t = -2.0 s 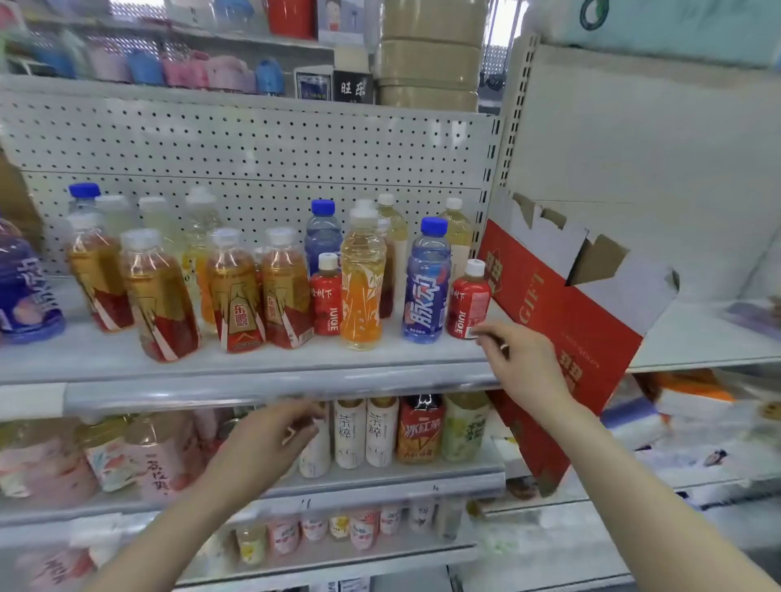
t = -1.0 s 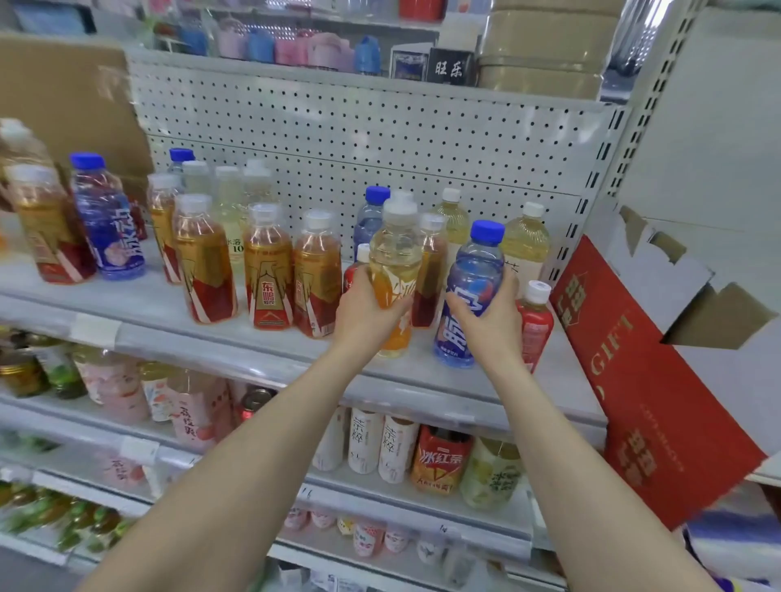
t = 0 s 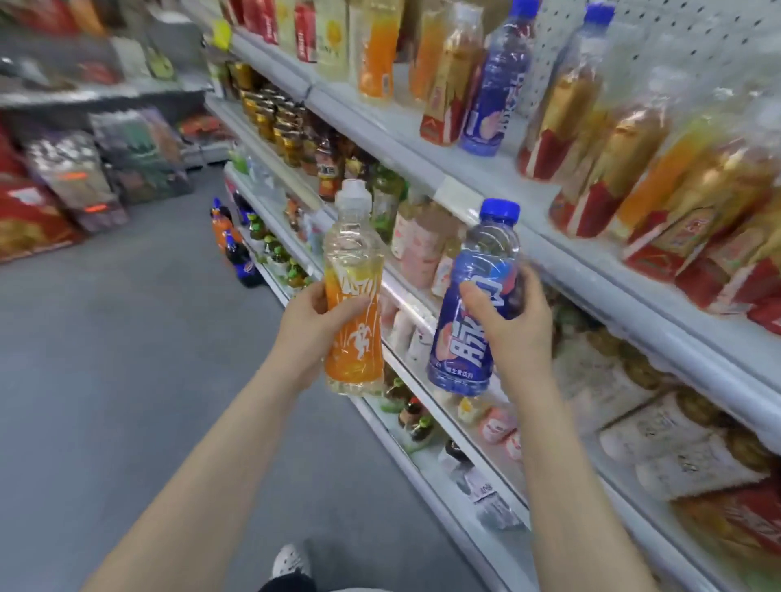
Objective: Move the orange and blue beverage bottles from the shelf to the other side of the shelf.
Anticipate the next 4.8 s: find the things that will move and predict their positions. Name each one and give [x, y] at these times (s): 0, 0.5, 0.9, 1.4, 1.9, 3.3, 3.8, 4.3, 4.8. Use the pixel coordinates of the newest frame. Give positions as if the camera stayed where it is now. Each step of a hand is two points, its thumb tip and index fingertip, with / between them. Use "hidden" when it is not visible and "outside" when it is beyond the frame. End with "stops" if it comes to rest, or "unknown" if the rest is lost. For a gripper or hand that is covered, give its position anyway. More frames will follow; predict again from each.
orange sports drink bottle: [354, 290] [169, 205] [105, 138] [69, 70] [120, 15] outside outside outside outside
blue drink bottle: [476, 299] [273, 211] [214, 145] [159, 86] [175, 29] outside outside stops
left hand: [365, 298]/[356, 285] [176, 209]/[178, 210] [111, 139]/[111, 139] [76, 70]/[72, 69] [119, 13]/[121, 13] outside outside outside outside
right hand: [462, 287]/[495, 264] [247, 199]/[279, 182] [187, 127]/[220, 120] [132, 68]/[163, 64] [155, 16]/[178, 7] outside outside outside outside

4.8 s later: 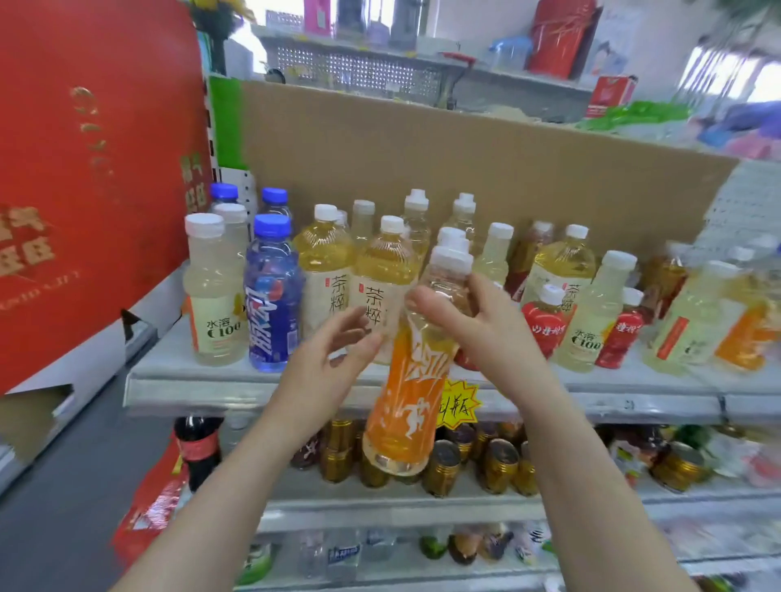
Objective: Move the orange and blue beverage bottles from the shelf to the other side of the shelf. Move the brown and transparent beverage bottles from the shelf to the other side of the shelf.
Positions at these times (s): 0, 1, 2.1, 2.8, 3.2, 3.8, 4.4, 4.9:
orange sports drink bottle: [421, 360] [477, 231] [457, 261] [457, 261] [457, 261] [457, 261] hidden hidden
brown bottle with gold and red label: [437, 317] [438, 316] [433, 308] [362, 344] [364, 380] [505, 520] outside outside
pale C100 drink bottle: [450, 239] [450, 239] [450, 239] [436, 297] [478, 327] [635, 591] outside outside
left hand: [386, 335]/[372, 304] [462, 304]/[433, 248] [470, 329]/[426, 276] [400, 331]/[345, 305] [373, 358]/[360, 332] [543, 507]/[519, 482] outside outside
right hand: [413, 292]/[422, 281] [474, 199]/[490, 189] [479, 265]/[473, 263] [428, 256]/[439, 253] [494, 255]/[487, 257] [657, 508]/[642, 511] outside outside

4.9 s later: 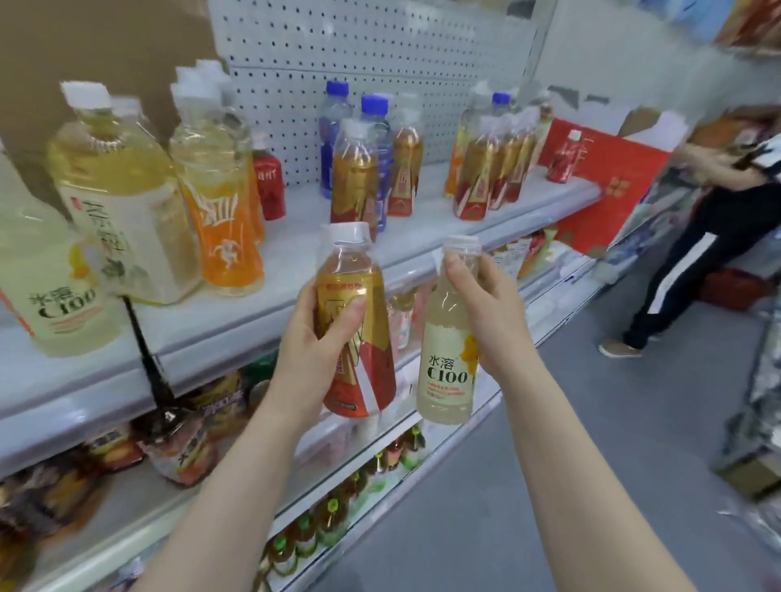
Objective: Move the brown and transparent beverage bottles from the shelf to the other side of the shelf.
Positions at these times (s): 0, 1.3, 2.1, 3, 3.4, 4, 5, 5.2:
brown bottle with gold and red label: [355, 322] [561, 182] [606, 168] [590, 172] [596, 178] [589, 188] [459, 264] [415, 266]
pale C100 drink bottle: [450, 332] [557, 199] [586, 146] [545, 155] [523, 153] [531, 131] hidden hidden
brown bottle with gold and red label: hidden [514, 158] [514, 158] [514, 158] [514, 158] [511, 161] [447, 215] [409, 206]
left hand: [368, 300]/[347, 272] [514, 191]/[485, 185] [564, 180]/[539, 172] [549, 180]/[525, 173] [561, 182]/[521, 178] [553, 189]/[514, 187] [421, 261]/[359, 264] [386, 260]/[304, 266]
right hand: [446, 256]/[444, 271] [530, 162]/[518, 170] [577, 112]/[572, 111] [538, 128]/[538, 116] [519, 127]/[517, 111] [508, 149]/[510, 125] [434, 186]/[425, 140] [391, 173]/[384, 113]

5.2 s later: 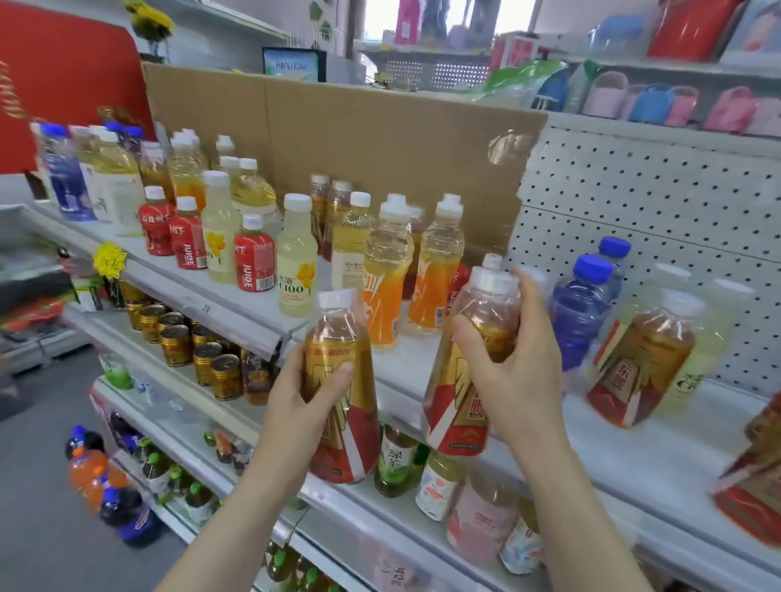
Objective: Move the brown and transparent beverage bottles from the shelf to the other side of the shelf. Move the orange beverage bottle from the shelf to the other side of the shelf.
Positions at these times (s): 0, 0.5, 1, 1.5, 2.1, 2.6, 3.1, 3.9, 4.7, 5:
brown bottle with gold and red label: [342, 388] [286, 339] [279, 317] [376, 294] stops
brown bottle with gold and red label: [471, 364] [419, 300] [409, 293] [398, 285] [408, 291] [414, 296] [395, 290] [395, 290] [395, 290] hidden
orange sports drink bottle: [386, 272] [386, 272] [384, 280] [450, 294] [410, 295] [319, 290] [311, 290] [313, 290] [84, 327] outside
orange sports drink bottle: [437, 265] [437, 265] [437, 265] [437, 265] [437, 265] [437, 265] [437, 265] [433, 269] [168, 333] [62, 304]
left hand: [351, 371]/[335, 336] [273, 308]/[275, 287] [271, 291]/[254, 258] [372, 288]/[357, 247] [399, 351]/[399, 299] [318, 327]/[316, 298] [317, 318]/[307, 291] [330, 321]/[310, 294] [61, 343]/[92, 330] outside
right hand: [457, 317]/[511, 265] [409, 271]/[446, 237] [351, 253]/[416, 239] [418, 251]/[488, 220] [384, 257]/[428, 227] [414, 267]/[446, 242] [440, 247]/[469, 234] [417, 250]/[456, 233] [159, 303]/[200, 285] [54, 276]/[102, 265]

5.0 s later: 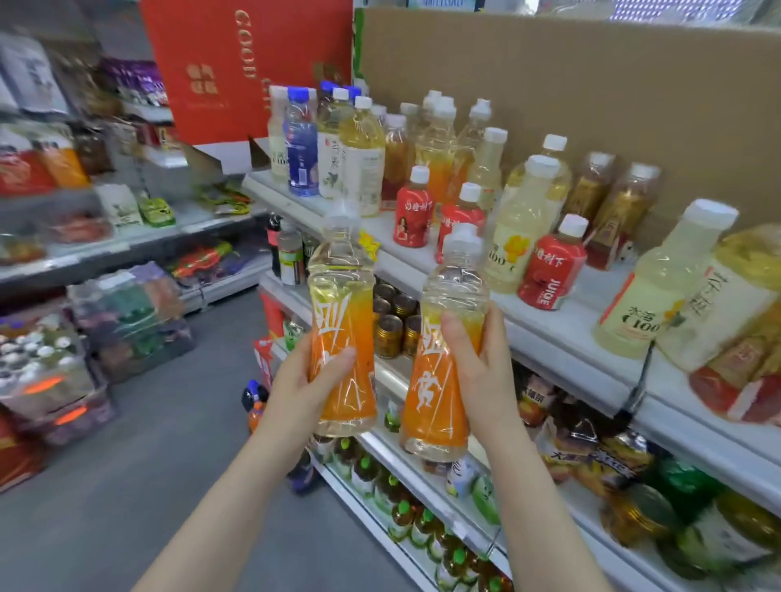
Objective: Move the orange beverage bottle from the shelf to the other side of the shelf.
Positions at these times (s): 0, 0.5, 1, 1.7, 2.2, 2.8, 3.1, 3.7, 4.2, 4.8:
orange sports drink bottle: [342, 330] [302, 236] [299, 190] [306, 169] [362, 156] [380, 165] [391, 169] [397, 164] stops
orange sports drink bottle: [444, 345] [381, 246] [381, 159] [408, 161] [418, 118] stops
large clear tea bottle with white label: [361, 159] [361, 159] [361, 159] [361, 159] [360, 158] [327, 137] [294, 142] [298, 168] [290, 176] [281, 187]
brown bottle with gold and red label: [395, 159] [395, 159] [395, 159] [395, 159] [395, 159] [395, 159] [395, 159] [373, 173] [373, 169] [360, 174]
left hand: [356, 347]/[344, 325] [306, 244]/[307, 240] [292, 189]/[304, 197] [293, 171]/[310, 172] [344, 149]/[342, 138] [330, 141]/[304, 117] [292, 139]/[279, 126] [291, 167]/[279, 144] [283, 176]/[266, 146] [264, 173]/[265, 166]
right hand: [445, 311]/[458, 289] [376, 218]/[390, 204] [359, 141]/[401, 120] [394, 148]/[445, 118] [348, 110]/[384, 118] [363, 140]/[404, 126] [377, 146]/[416, 126] [364, 128]/[377, 92] [356, 117]/[367, 104] [313, 158]/[343, 151]

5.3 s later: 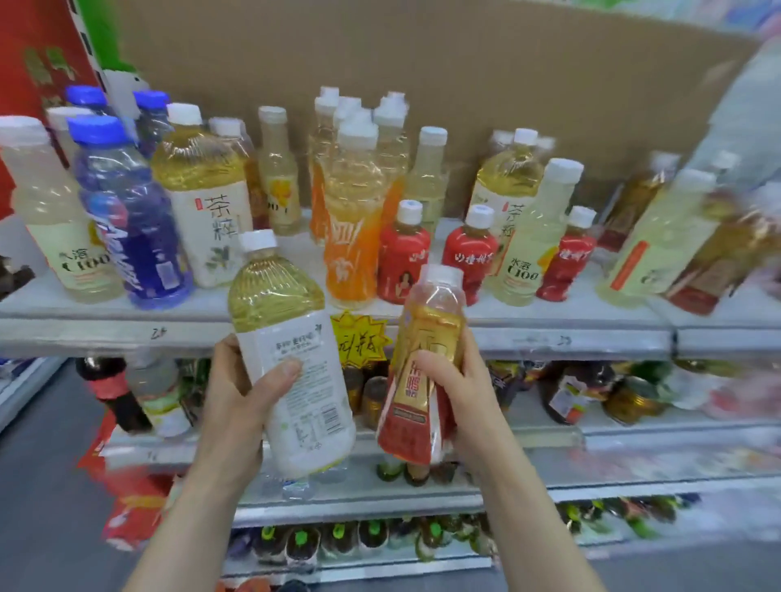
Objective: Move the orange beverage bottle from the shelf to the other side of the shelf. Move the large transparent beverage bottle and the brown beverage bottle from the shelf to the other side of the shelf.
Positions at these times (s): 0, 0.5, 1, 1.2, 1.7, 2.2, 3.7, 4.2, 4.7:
large clear tea bottle with white label: [290, 356] [658, 402] outside outside outside [773, 331] outside outside outside
brown bottle with gold and red label: [422, 366] outside outside outside outside [715, 242] outside hidden hidden
pale C100 drink bottle: [655, 240] [655, 240] [655, 240] [655, 240] [655, 240] [655, 240] outside outside outside
left hand: [302, 372]/[272, 335] [682, 426]/[581, 366] outside/[703, 318] outside/[701, 300] outside/[697, 308] outside/[687, 316] outside outside outside
right hand: [409, 360]/[424, 317] [768, 394]/outside outside outside [748, 255]/[748, 222] [691, 237]/[689, 214] outside outside outside

